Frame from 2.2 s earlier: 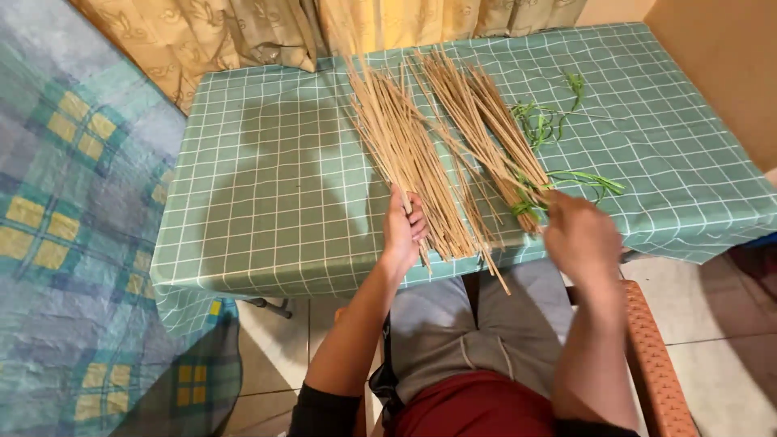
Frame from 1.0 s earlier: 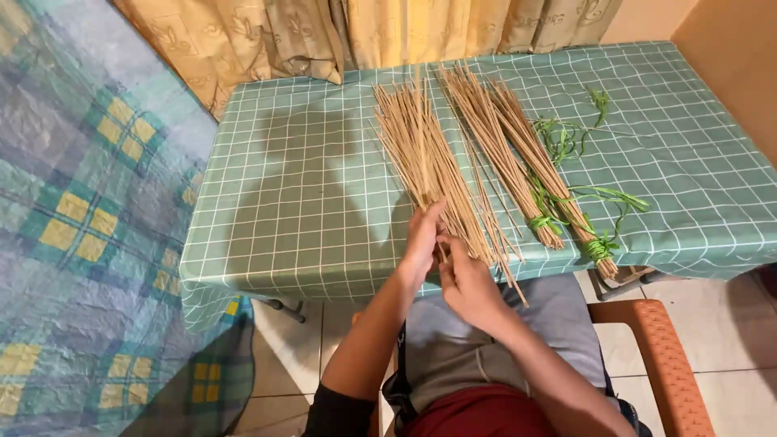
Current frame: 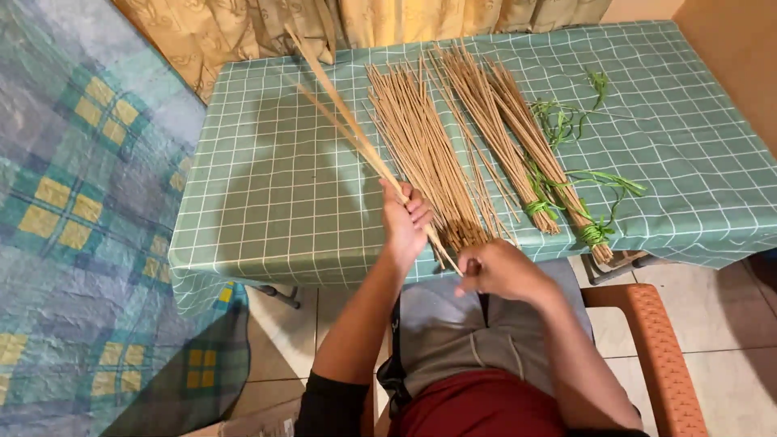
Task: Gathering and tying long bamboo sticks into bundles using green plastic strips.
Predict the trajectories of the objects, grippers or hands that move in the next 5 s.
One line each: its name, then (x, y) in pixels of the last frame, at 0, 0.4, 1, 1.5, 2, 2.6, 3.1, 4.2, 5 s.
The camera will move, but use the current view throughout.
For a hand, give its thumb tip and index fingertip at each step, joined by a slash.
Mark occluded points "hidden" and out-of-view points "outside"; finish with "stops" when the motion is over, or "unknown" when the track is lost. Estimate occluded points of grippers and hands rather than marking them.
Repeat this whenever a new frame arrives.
untied bunch of bamboo sticks: (362, 140) (390, 122) (389, 117) (388, 115) (387, 113) (408, 111) (410, 115) (409, 118) (449, 123)
single bamboo stick: hidden hidden hidden (433, 171) (469, 135) (416, 138) hidden hidden hidden
left hand: (381, 182)/(406, 194) (411, 178)/(431, 199) (412, 182)/(429, 199) (409, 181)/(427, 200) (412, 182)/(430, 199) (424, 182)/(438, 197) (414, 178)/(434, 196) (436, 185)/(446, 197) (437, 205)/(461, 225)
right hand: (457, 294)/(459, 282) (452, 276)/(464, 254) (466, 234)/(473, 218) (522, 225)/(509, 205) (522, 209)/(523, 186) (445, 247)/(441, 232) (484, 221)/(488, 218) (445, 251)/(454, 253) (480, 235)/(492, 230)

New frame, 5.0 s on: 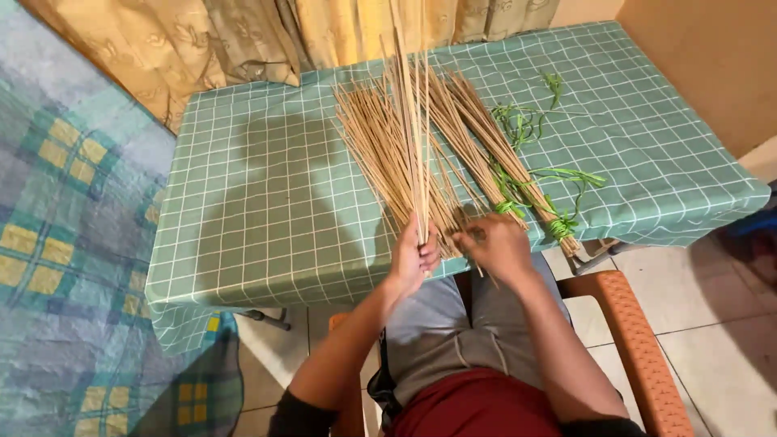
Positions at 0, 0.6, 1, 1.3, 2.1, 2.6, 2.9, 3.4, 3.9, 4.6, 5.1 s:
untied bunch of bamboo sticks: (414, 134) (376, 136) (366, 140) (377, 137) (370, 136) (373, 132) (371, 130) (371, 131) (337, 132) (381, 137) (377, 131)
single bamboo stick: hidden (445, 159) (443, 158) (390, 163) hidden hidden hidden hidden hidden hidden hidden
single bamboo stick: hidden hidden hidden hidden hidden hidden (440, 151) (464, 135) (335, 183) hidden hidden
left hand: (411, 214)/(436, 231) (387, 205)/(411, 218) (381, 204)/(404, 213) (408, 208)/(421, 215) (381, 207)/(405, 227) (383, 205)/(404, 220) (381, 204)/(403, 220) (384, 206)/(406, 221) (375, 206)/(400, 221) (386, 210)/(410, 232) (382, 208)/(406, 227)
right hand: (456, 238)/(468, 232) (488, 216)/(485, 212) (498, 209)/(503, 185) (415, 263)/(418, 237) (409, 280)/(428, 269) (472, 236)/(471, 216) (491, 238)/(486, 198) (515, 213)/(510, 191) (412, 267)/(402, 253) (408, 280)/(416, 276) (463, 246)/(467, 224)

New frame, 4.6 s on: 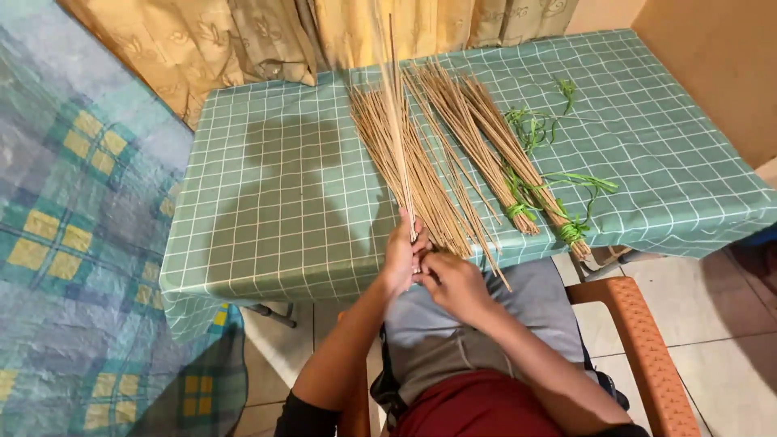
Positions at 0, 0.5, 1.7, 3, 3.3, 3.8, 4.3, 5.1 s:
untied bunch of bamboo sticks: (396, 136) (392, 131) (381, 123) (405, 132) (379, 127) (387, 126) (393, 130) (400, 133)
single bamboo stick: (470, 206) (464, 200) (420, 216) hidden hidden hidden hidden hidden
single bamboo stick: hidden hidden hidden hidden (450, 156) (468, 152) (478, 148) (398, 172)
left hand: (399, 209)/(421, 231) (394, 207)/(418, 226) (407, 195)/(418, 213) (402, 201)/(428, 218) (385, 196)/(412, 210) (391, 198)/(416, 212) (395, 201)/(422, 215) (419, 209)/(425, 226)
right hand: (418, 279)/(426, 275) (473, 247)/(478, 226) (441, 249)/(432, 232) (455, 238)/(470, 233) (488, 237)/(506, 235) (521, 217)/(521, 217) (495, 226)/(489, 212) (429, 257)/(430, 248)

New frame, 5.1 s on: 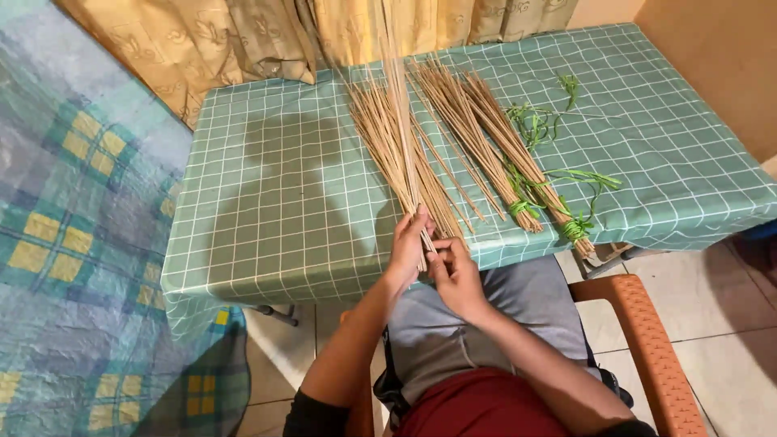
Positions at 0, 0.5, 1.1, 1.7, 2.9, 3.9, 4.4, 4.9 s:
untied bunch of bamboo sticks: (401, 131) (384, 132) (404, 130) (401, 130) (403, 128) (410, 141) (400, 133) (395, 124)
single bamboo stick: (446, 166) (446, 166) (446, 166) (441, 163) (401, 166) hidden hidden hidden
left hand: (420, 207)/(426, 225) (398, 200)/(421, 215) (412, 205)/(432, 218) (399, 203)/(426, 214) (420, 204)/(429, 217) (412, 204)/(431, 222) (423, 204)/(433, 217) (397, 197)/(427, 197)
right hand: (431, 255)/(431, 247) (428, 300)/(435, 282) (433, 273)/(448, 265) (469, 211)/(470, 215) (443, 249)/(435, 247) (428, 267)/(439, 262) (429, 275)/(445, 259) (465, 232)/(475, 223)

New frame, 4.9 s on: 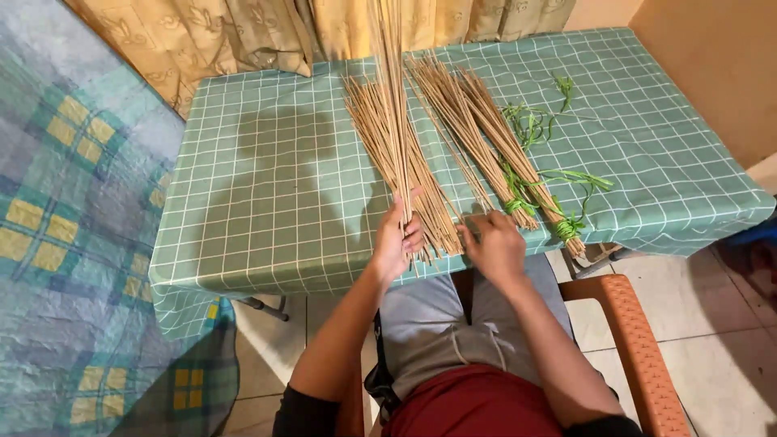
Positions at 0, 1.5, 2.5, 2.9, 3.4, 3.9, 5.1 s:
untied bunch of bamboo sticks: (393, 119) (418, 117) (393, 132) (387, 120) (393, 121) (396, 119) (399, 114)
single bamboo stick: (435, 182) (421, 145) hidden hidden hidden hidden hidden
single bamboo stick: hidden hidden hidden hidden (442, 175) (450, 174) (488, 140)
left hand: (393, 192)/(423, 193) (428, 208)/(407, 176) (421, 214)/(416, 199) (385, 193)/(417, 197) (389, 194)/(418, 193) stops
right hand: (459, 229)/(470, 221) (426, 264)/(423, 255) (434, 240)/(440, 234) (453, 235)/(459, 228) (488, 222)/(486, 220) (500, 217)/(500, 216) (540, 200)/(537, 196)

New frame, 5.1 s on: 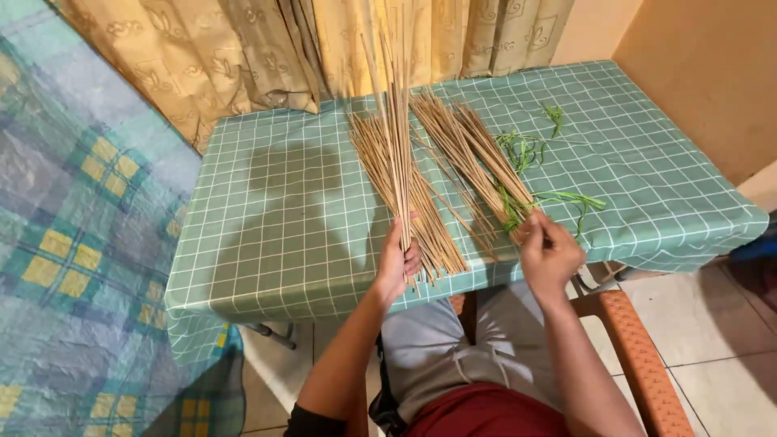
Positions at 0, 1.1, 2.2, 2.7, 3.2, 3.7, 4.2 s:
untied bunch of bamboo sticks: (397, 143) (378, 153) (397, 153) (390, 157) (376, 153) stops
single bamboo stick: (480, 164) (382, 189) hidden hidden hidden hidden hidden
single bamboo stick: (449, 206) (449, 206) (449, 206) (449, 206) (441, 200) (436, 187) (488, 110)
left hand: (394, 215)/(416, 217) (395, 219)/(413, 224) (414, 226)/(422, 239) (385, 222)/(419, 234) (386, 220)/(398, 215) (382, 221)/(410, 227) (385, 219)/(411, 226)
right hand: (532, 218)/(530, 215) (431, 281)/(422, 289) (428, 288)/(435, 292) (420, 296)/(432, 293) (469, 238)/(472, 235) (486, 237)/(493, 237) (530, 215)/(532, 192)

